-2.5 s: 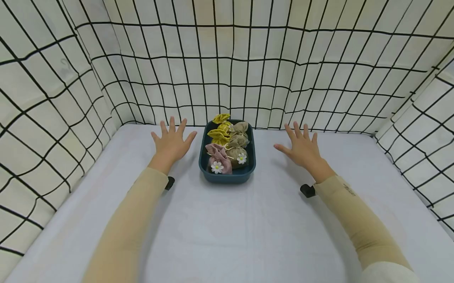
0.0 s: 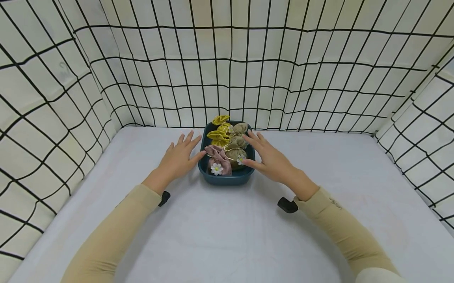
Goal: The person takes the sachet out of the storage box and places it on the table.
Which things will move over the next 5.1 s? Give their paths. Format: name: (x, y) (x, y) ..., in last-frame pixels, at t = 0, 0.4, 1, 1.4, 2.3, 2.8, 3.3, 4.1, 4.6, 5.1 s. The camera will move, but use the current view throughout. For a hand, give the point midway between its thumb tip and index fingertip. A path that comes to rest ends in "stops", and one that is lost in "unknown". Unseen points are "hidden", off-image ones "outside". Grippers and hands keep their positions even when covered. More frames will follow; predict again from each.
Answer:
right hand: (234, 148) (227, 150) (222, 153) (221, 155) (217, 159) (214, 164) (213, 164) (213, 166) (214, 162) (215, 159)

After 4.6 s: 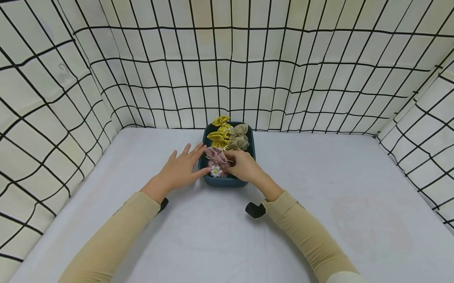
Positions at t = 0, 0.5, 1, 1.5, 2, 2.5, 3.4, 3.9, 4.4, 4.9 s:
pink sachet with a white flower: (217, 164) (218, 162) (221, 161) (226, 157) (233, 154) (241, 151) (266, 150) (279, 146) (293, 143) (306, 141)
right hand: (214, 163) (215, 160) (218, 156) (224, 152) (232, 148) (241, 147) (265, 146) (280, 143) (293, 140) (306, 138)

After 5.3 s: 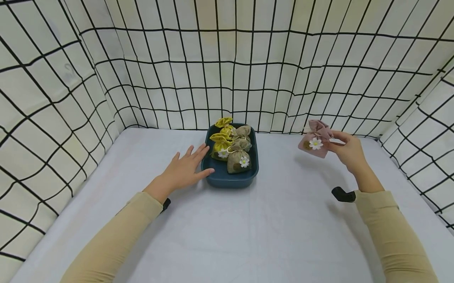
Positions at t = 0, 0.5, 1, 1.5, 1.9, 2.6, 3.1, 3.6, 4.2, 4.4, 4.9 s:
right hand: (315, 138) (317, 138) (316, 138) (315, 137) (314, 139) (314, 141) (314, 141) (319, 141) (328, 139) (328, 137) (321, 139)

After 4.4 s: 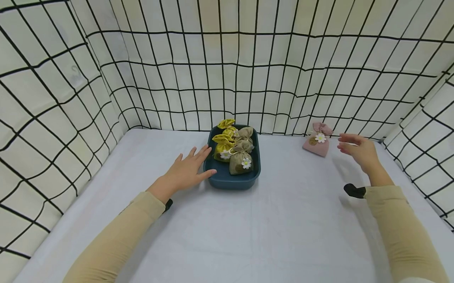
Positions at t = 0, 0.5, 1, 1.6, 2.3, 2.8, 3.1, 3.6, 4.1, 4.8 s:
right hand: (330, 139) (324, 140) (306, 147) (286, 149) (263, 155) (250, 153) (243, 151) (239, 145) (234, 145) (231, 151)

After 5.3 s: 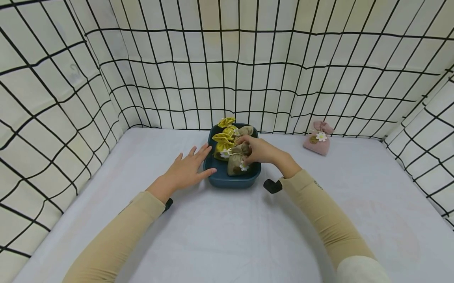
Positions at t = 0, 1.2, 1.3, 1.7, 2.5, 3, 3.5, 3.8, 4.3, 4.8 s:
beige sachet with a white flower: (238, 160) (230, 163) (229, 164) (228, 163) (229, 159) (235, 156) (245, 151) (247, 148) (257, 147) (269, 146)
right hand: (231, 154) (225, 159) (224, 159) (223, 157) (226, 153) (233, 152) (244, 144) (247, 141) (257, 138) (269, 138)

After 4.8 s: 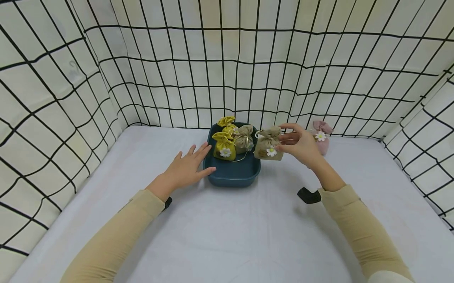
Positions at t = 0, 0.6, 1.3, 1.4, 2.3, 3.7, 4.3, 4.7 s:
beige sachet with a white flower: (269, 145) (288, 144) (309, 143) (311, 143) (333, 145) (348, 147) stops
right hand: (268, 137) (288, 136) (309, 135) (312, 135) (333, 138) (347, 141) (348, 142) (344, 143)

